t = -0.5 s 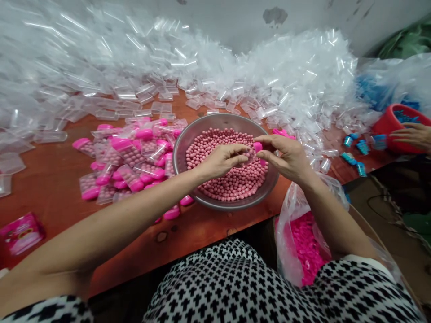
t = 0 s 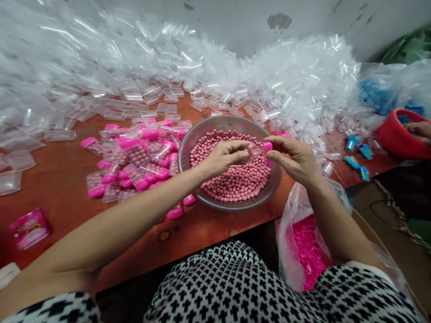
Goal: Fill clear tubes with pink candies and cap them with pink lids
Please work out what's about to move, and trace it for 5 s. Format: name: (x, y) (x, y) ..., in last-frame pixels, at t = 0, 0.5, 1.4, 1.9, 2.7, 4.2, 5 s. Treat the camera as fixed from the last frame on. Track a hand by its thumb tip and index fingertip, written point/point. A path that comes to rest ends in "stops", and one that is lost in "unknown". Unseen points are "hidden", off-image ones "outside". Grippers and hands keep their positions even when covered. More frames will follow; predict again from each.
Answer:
clear tube with pink candies: (252, 151) (252, 150) (241, 159) (251, 156) (245, 157) hidden hidden
pink lid: (267, 146) (267, 142) (249, 159) (262, 156) (252, 152) hidden hidden
left hand: (254, 153)/(255, 148) (256, 155)/(258, 149) (253, 162)/(252, 160) (255, 160)/(253, 155) (251, 153)/(251, 153) (216, 141)/(216, 144) (260, 152)/(257, 152)
right hand: (266, 153)/(262, 140) (263, 149)/(259, 137) (250, 164)/(246, 158) (273, 155)/(261, 150) (248, 137)/(239, 148) (267, 131)/(260, 133) (285, 143)/(286, 143)

